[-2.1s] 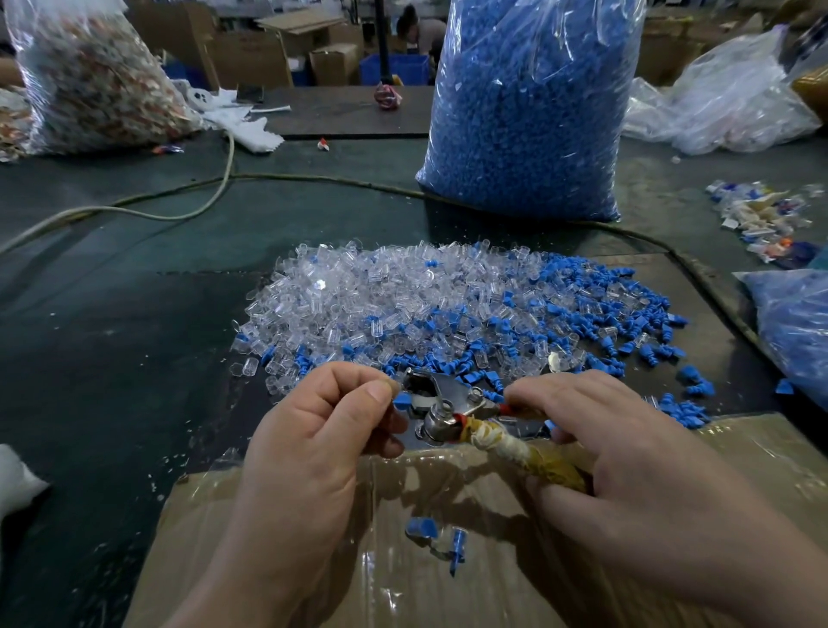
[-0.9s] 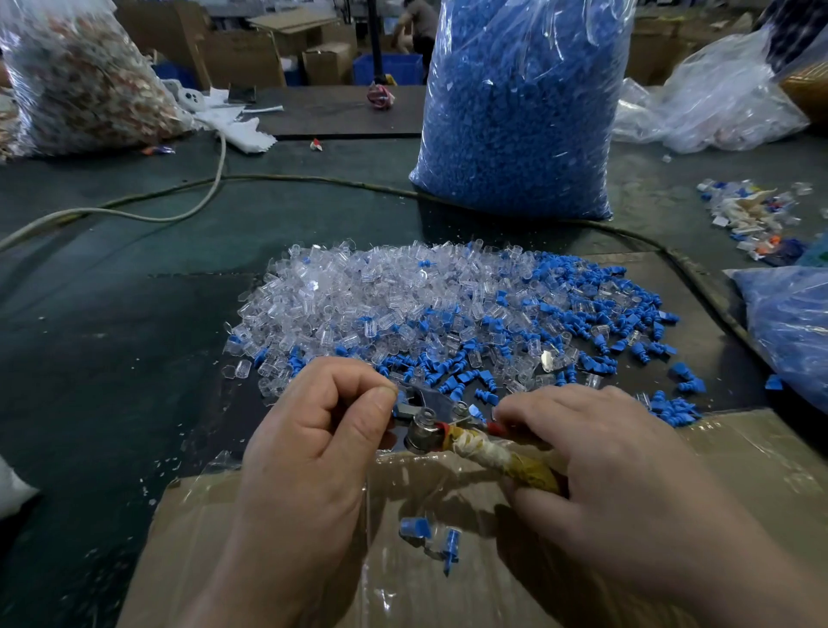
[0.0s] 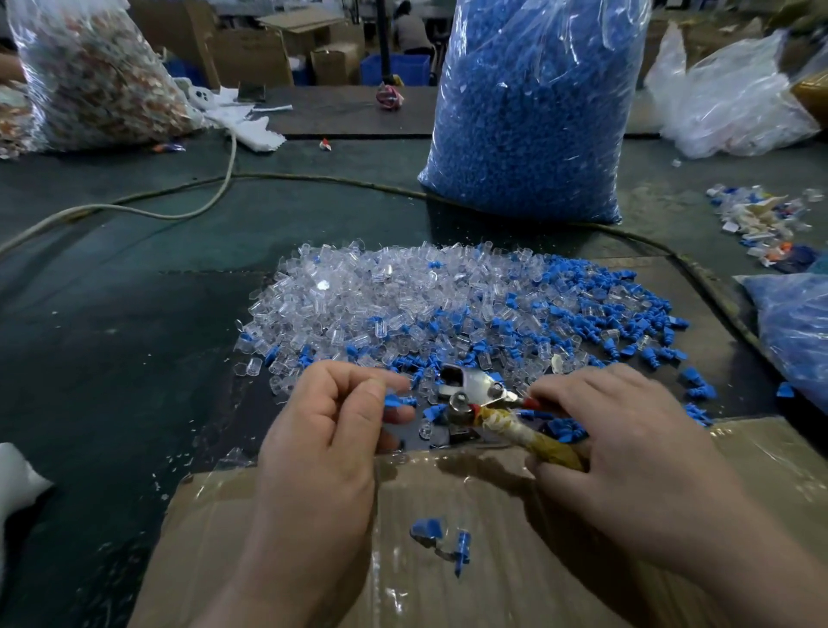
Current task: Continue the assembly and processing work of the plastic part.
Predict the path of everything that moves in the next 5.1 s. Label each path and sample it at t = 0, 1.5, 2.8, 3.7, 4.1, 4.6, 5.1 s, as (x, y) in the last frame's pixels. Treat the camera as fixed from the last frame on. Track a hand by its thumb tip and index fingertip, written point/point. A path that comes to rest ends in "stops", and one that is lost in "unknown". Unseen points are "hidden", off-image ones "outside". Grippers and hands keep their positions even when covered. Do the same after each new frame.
pliers with red and yellow-taped handles: (498, 414) (520, 388) stops
small blue and clear plastic part: (395, 401) hidden (414, 568) stops
left hand: (372, 381)/(398, 390) (450, 456)/(425, 463) (438, 445)/(443, 425) (422, 426)/(410, 406) (424, 457)/(415, 448) (421, 418)/(411, 428) (422, 422)/(413, 433)
right hand: (522, 467)/(511, 399) (476, 448)/(500, 458) (449, 430)/(457, 424) (525, 279)/(535, 261) (543, 253)/(555, 247) (526, 347)/(543, 305) (610, 393)/(592, 343)

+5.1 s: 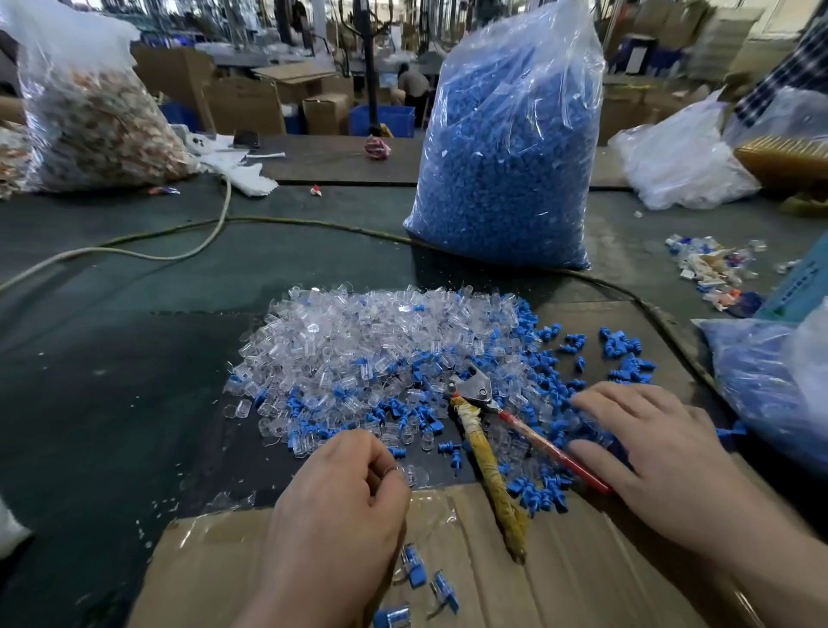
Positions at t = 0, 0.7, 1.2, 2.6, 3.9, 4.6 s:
pliers with red and yellow-taped handles: (494, 427) (494, 427) (494, 427) (489, 417) (510, 405) (517, 416)
left hand: (404, 465)/(395, 476) (404, 458)/(395, 468) (418, 458)/(406, 468) (417, 457)/(404, 465) (412, 449)/(411, 438) (408, 455)/(412, 463)
right hand: (577, 435)/(562, 386) (551, 437)/(539, 427) (531, 403)/(543, 406) (467, 454)/(467, 421) (509, 544)/(500, 492) (530, 504)/(539, 472)

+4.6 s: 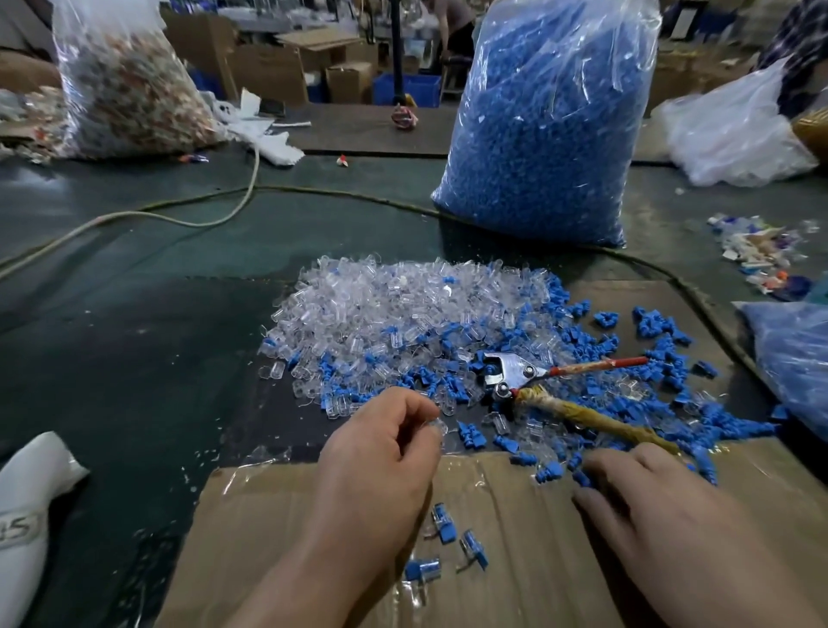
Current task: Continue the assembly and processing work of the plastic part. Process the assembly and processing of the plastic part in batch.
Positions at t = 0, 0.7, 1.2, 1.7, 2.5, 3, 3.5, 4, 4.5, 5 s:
pliers with red and yellow-taped handles: (550, 388) (550, 388) (550, 388) (550, 388) (550, 388) (550, 388) (546, 386) (552, 367) (513, 434) (518, 440)
small blue and clear plastic part: hidden hidden (529, 399) (521, 417) (459, 428) (456, 428) (452, 427) (448, 422) (437, 414) (442, 415)
left hand: (437, 419)/(441, 426) (428, 414)/(432, 400) (429, 416)/(436, 406) (443, 424)/(447, 419) (451, 424)/(457, 422) (469, 449)/(466, 436) (445, 442)/(447, 432) (443, 437)/(439, 423) (432, 429)/(439, 415) (443, 432)/(446, 416)
right hand: (557, 471)/(566, 442) (522, 460)/(528, 463) (531, 392)/(509, 389) (511, 399)/(488, 386) (472, 435)/(460, 427) (470, 435)/(451, 419) (553, 425)/(554, 340) (560, 391)/(560, 352) (523, 483)/(504, 416) (512, 475)/(507, 428)

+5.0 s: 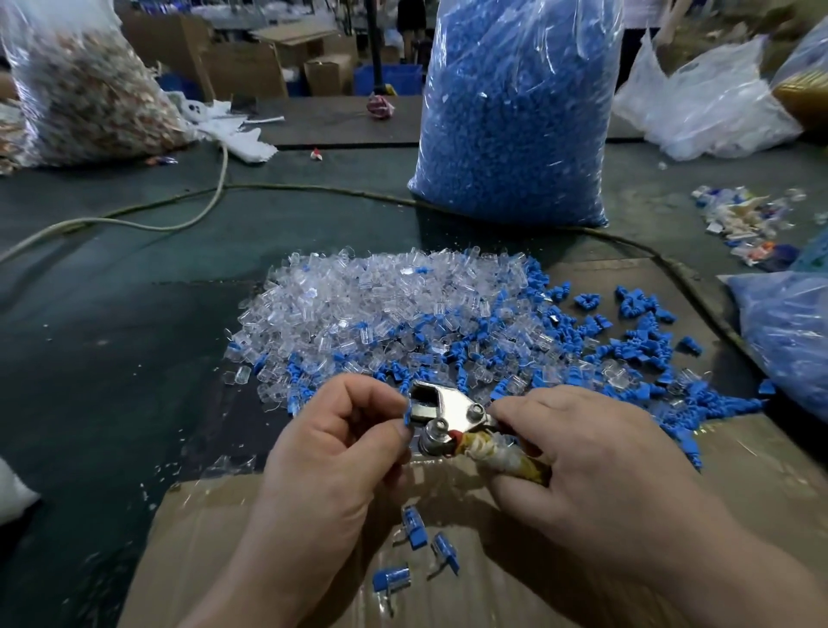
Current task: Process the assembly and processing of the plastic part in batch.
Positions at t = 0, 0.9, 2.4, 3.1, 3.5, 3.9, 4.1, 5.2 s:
pliers with red and yellow-taped handles: (481, 438) (497, 388) (497, 388) (497, 388) (497, 388) (497, 388) (497, 388) (495, 400)
small blue and clear plastic part: (408, 414) (439, 433) (417, 528) stops
left hand: (409, 432)/(409, 416) (429, 440)/(437, 427) (422, 439)/(417, 416) (415, 431)/(421, 411) (419, 438)/(423, 412) (430, 441)/(425, 413) (434, 439)/(429, 416) (416, 445)/(408, 417)
right hand: (479, 475)/(480, 424) (442, 435)/(463, 451) (416, 445)/(429, 426) (429, 418)/(423, 411) (430, 422)/(426, 414) (439, 418)/(431, 414) (435, 423)/(419, 422) (495, 434)/(509, 349)

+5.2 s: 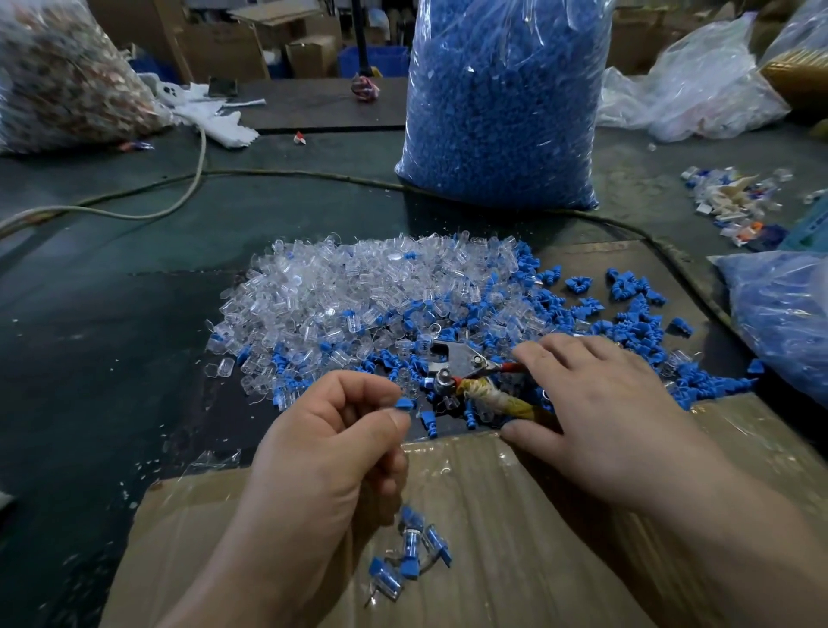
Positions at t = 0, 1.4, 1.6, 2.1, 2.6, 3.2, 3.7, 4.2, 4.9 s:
pliers with red and yellow-taped handles: (492, 385) (469, 420) (472, 422) (475, 395) (487, 367) stops
small blue and clear plastic part: (404, 404) (395, 403) (396, 402) (419, 419) (425, 424) (420, 486) (428, 501) stops
left hand: (411, 433)/(402, 404) (386, 417)/(394, 409) (388, 414)/(397, 408) (409, 422)/(415, 410) (413, 398)/(413, 440) (411, 474)/(395, 474) (381, 403)/(358, 347) (387, 415)/(384, 404) (423, 409)/(419, 391)
right hand: (492, 420)/(505, 332) (475, 456)/(466, 400) (480, 469)/(465, 421) (453, 422)/(467, 374) (438, 422)/(444, 437) (415, 449)/(416, 410) (433, 430)/(430, 428) (426, 414)/(421, 414) (441, 409)/(427, 383)

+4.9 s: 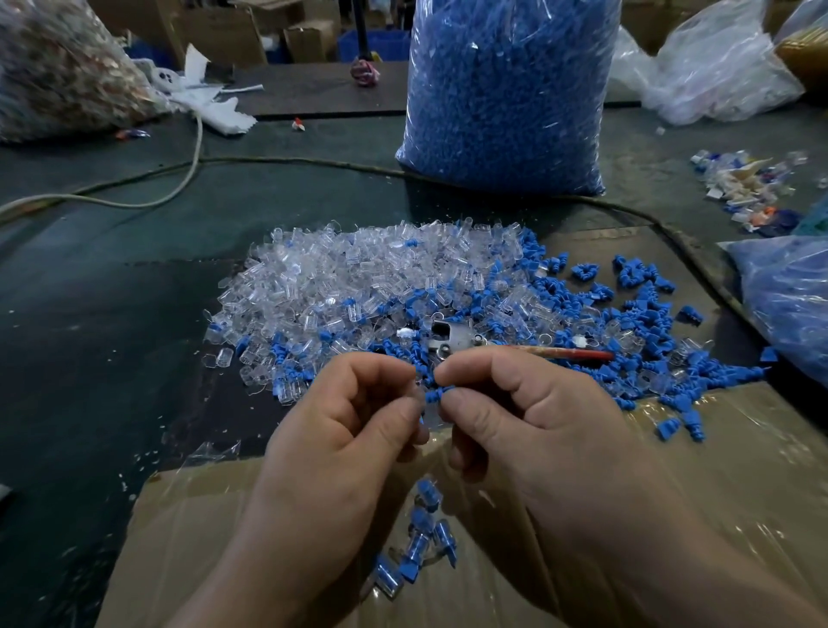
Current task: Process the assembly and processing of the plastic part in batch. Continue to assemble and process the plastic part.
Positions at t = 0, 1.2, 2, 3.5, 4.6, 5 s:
pliers with red and yellow-taped handles: (485, 347) (485, 347) (486, 358) (466, 401) (479, 371) (479, 357)
small blue and clear plastic part: (433, 395) hidden (402, 400) (393, 390) (413, 404) (442, 406)
left hand: (425, 399)/(421, 380) (426, 415)/(436, 394) (397, 421)/(396, 403) (387, 399)/(392, 391) (399, 405)/(405, 400) (424, 391)/(431, 409)
right hand: (443, 399)/(429, 372) (424, 437)/(406, 403) (495, 403)/(512, 316) (477, 452)/(448, 381) (470, 404)/(486, 341) (453, 423)/(452, 414)

